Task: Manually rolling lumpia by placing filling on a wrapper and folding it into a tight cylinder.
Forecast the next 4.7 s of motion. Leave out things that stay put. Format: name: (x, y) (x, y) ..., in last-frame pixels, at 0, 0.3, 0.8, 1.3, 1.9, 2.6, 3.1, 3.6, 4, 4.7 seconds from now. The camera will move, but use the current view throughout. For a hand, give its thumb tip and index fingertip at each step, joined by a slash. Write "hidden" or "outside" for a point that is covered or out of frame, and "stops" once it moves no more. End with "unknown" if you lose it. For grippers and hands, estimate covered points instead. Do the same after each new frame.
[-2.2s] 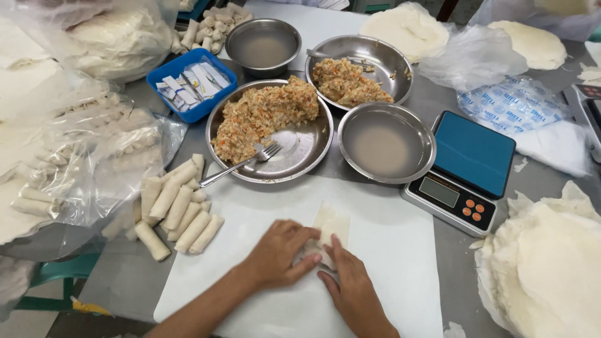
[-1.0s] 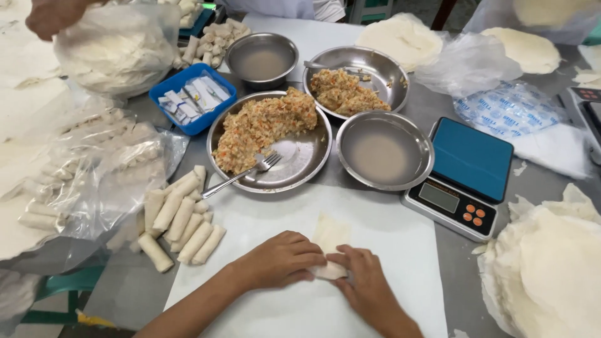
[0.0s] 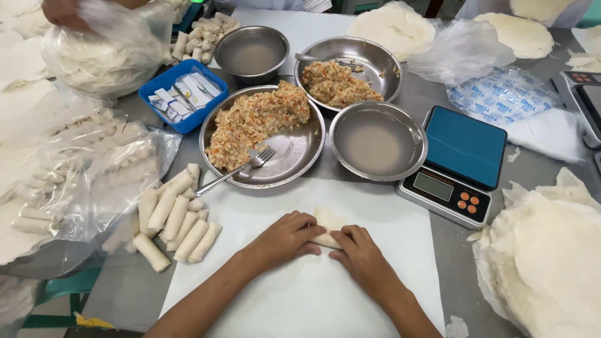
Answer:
rolled lumpia: (327, 238) (327, 236) (330, 244) (325, 258) (333, 267) (159, 194) stops
thin round lumpia wrapper: (554, 261) (554, 261) (554, 261) (554, 261) (554, 261) (554, 261) outside (380, 265) (348, 275) (358, 274)
left hand: (321, 248)/(323, 231) (322, 241)/(326, 231) (324, 255)/(324, 239) (315, 259)/(318, 254) (327, 284)/(329, 259) (322, 226)/(317, 206) (470, 283)/(472, 274) (361, 259)/(357, 263) (333, 261)/(329, 251) (326, 264)/(338, 250)
right hand: (333, 252)/(333, 235) (336, 241)/(332, 230) (339, 256)/(336, 236) (338, 265)/(330, 252) (338, 277)/(336, 257) (388, 285)/(385, 278) (523, 272)/(521, 266) (371, 266)/(365, 267) (354, 265)/(358, 265) (360, 275)/(360, 271)

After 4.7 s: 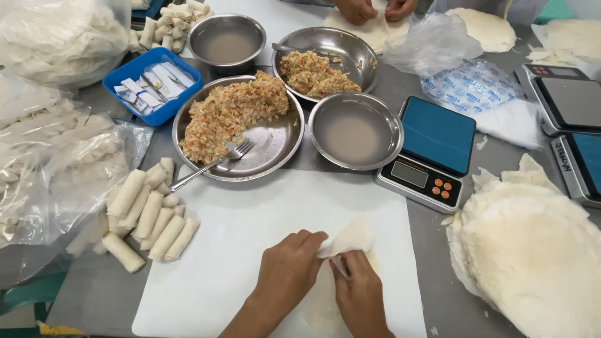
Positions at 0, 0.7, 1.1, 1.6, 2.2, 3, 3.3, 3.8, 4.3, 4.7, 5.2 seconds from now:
thin round lumpia wrapper: (340, 263) (312, 262) (308, 243) (267, 230) (300, 271) (300, 261) (304, 269) (304, 259) (298, 253) stops
thin round lumpia wrapper: hidden (387, 269) (475, 271) (486, 261) (506, 241) stops
metal fork: (213, 164) (213, 164) (213, 164) (213, 164) (213, 164) (213, 164) (213, 164) (213, 164) (213, 164) (216, 162) (214, 99)
left hand: (308, 255)/(319, 240) (270, 219)/(265, 215) (263, 208)/(251, 214) (302, 229)/(302, 229) (249, 266)/(248, 274) (300, 240)/(303, 206) (350, 192)/(340, 162) (319, 228)/(317, 204) (284, 236)/(288, 202) (222, 167)/(220, 169) (201, 115)/(212, 96)
right hand: (341, 264)/(341, 260) (427, 254)/(424, 251) (541, 250)/(532, 248) unknown

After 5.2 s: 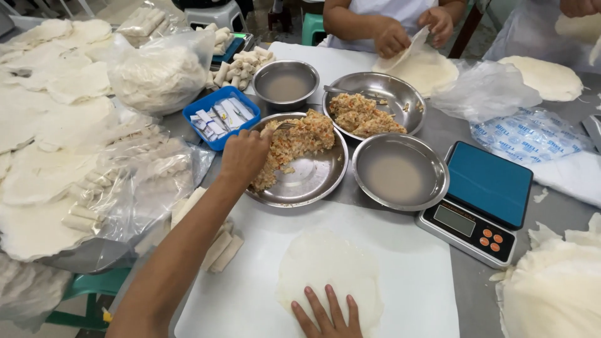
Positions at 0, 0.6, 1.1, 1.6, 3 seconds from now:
thin round lumpia wrapper: (330, 280) (330, 280) (330, 280) (330, 280) (332, 264)
metal fork: (269, 132) (281, 152) (288, 268) (291, 267) (258, 194)
left hand: (257, 146)/(268, 130) (273, 157)/(287, 150) (276, 258)/(291, 264) (269, 259)/(287, 262) (321, 283)/(324, 265)
right hand: (296, 331)/(295, 301) (289, 335)/(294, 302) (324, 335)/(332, 333) outside/(331, 327) (331, 283)/(329, 264)

